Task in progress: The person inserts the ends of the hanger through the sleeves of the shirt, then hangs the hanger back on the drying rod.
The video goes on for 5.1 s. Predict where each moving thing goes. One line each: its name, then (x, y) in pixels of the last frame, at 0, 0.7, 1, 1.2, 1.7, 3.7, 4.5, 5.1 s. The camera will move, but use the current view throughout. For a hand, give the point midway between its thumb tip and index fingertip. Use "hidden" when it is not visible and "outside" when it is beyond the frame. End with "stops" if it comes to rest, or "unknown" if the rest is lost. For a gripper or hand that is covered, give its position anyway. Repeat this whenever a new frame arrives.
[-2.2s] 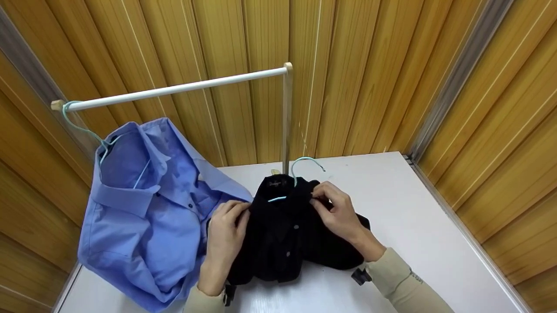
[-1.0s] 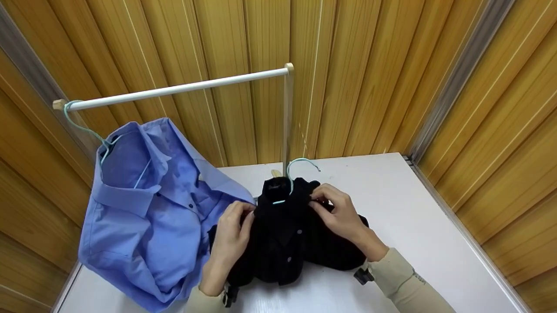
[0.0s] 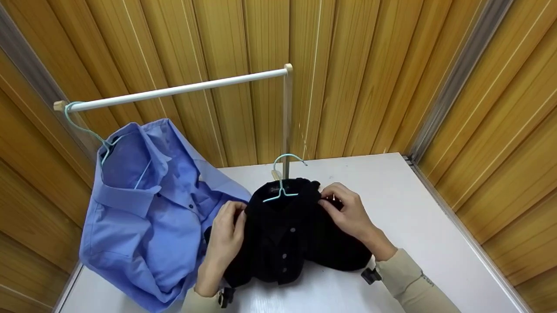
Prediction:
teal wire hanger: (282, 190) (282, 190) (284, 188) (285, 189) (286, 190) (282, 193) (282, 194) (270, 192)
left hand: (249, 212) (252, 214) (250, 217) (245, 216) (241, 216) (241, 231) (241, 235) (232, 233)

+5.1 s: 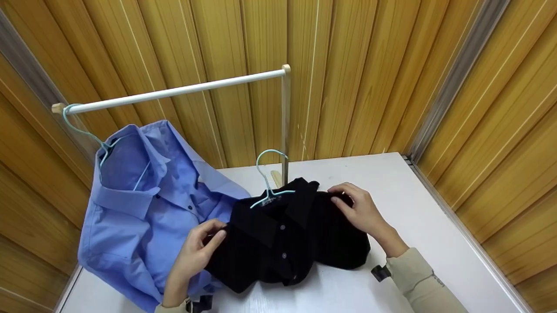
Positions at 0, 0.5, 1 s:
teal wire hanger: (269, 192) (257, 189) hidden

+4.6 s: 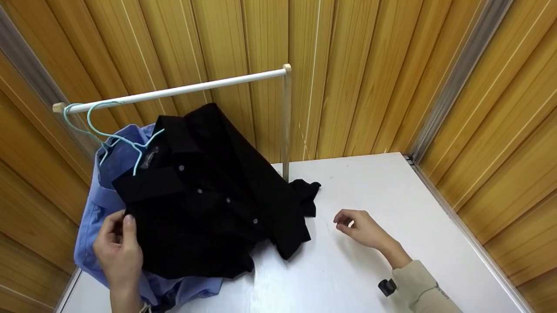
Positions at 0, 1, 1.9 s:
left hand: (134, 217) (132, 208) (127, 206)

